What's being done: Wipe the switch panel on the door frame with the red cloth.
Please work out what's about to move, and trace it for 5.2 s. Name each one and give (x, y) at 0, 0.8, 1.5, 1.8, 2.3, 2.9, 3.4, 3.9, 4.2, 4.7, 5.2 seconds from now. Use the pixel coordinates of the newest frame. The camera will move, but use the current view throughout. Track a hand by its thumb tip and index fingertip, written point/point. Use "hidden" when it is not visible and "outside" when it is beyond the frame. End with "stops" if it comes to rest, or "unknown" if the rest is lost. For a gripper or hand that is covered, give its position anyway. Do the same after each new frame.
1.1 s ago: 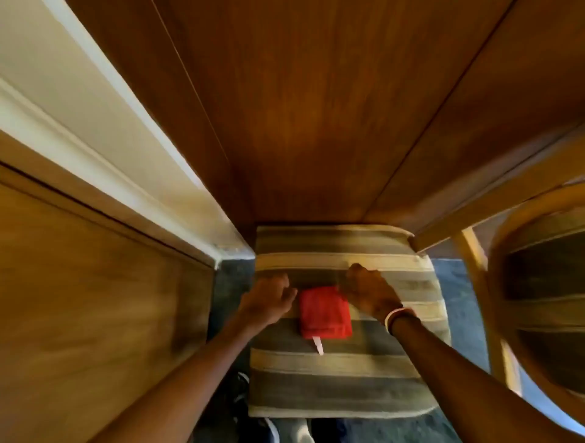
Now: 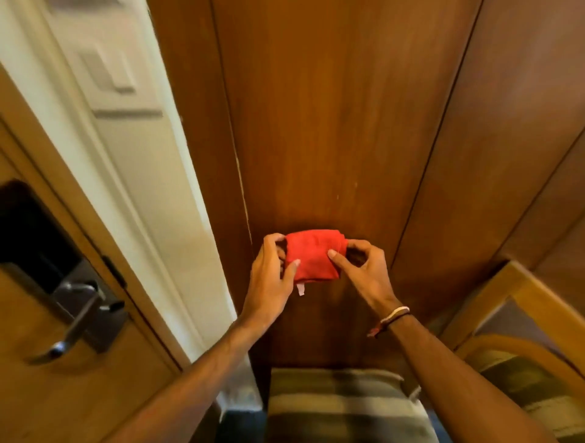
folded red cloth: (315, 255) outside outside outside outside outside outside outside outside outside outside
left hand: (300, 260)/(287, 240) (107, 26)/outside (147, 68)/outside (120, 31)/outside (118, 40)/outside (100, 24)/outside (107, 22)/outside (100, 16)/outside outside outside (99, 1)/outside
right hand: (329, 254)/(337, 248) outside/(180, 3) outside outside outside outside outside outside outside stops

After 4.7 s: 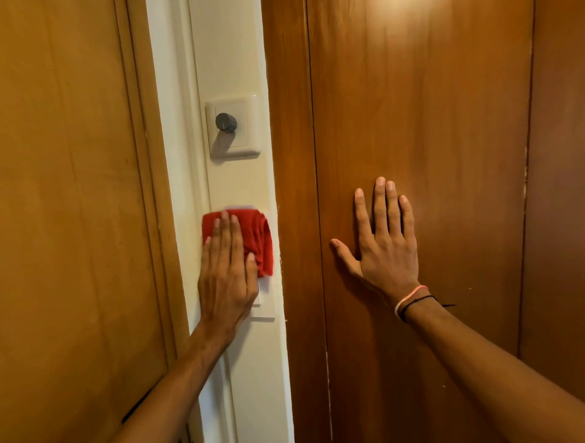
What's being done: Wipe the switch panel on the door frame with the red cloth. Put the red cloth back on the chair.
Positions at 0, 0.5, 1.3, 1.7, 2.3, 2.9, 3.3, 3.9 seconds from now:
folded red cloth: (238, 242) (243, 252) (240, 250) (237, 252) (250, 259) (264, 263) (348, 318) outside
left hand: (251, 254)/(232, 224) (258, 265)/(239, 235) (257, 264)/(235, 234) (255, 263)/(230, 235) (265, 274)/(251, 243) (256, 277)/(247, 239) (345, 334)/(311, 286) outside
right hand: (336, 235)/(366, 188) (336, 236)/(366, 188) (336, 236)/(366, 188) (336, 236)/(365, 188) (337, 235)/(364, 189) (281, 292)/(286, 283) (391, 354)/(385, 335) outside

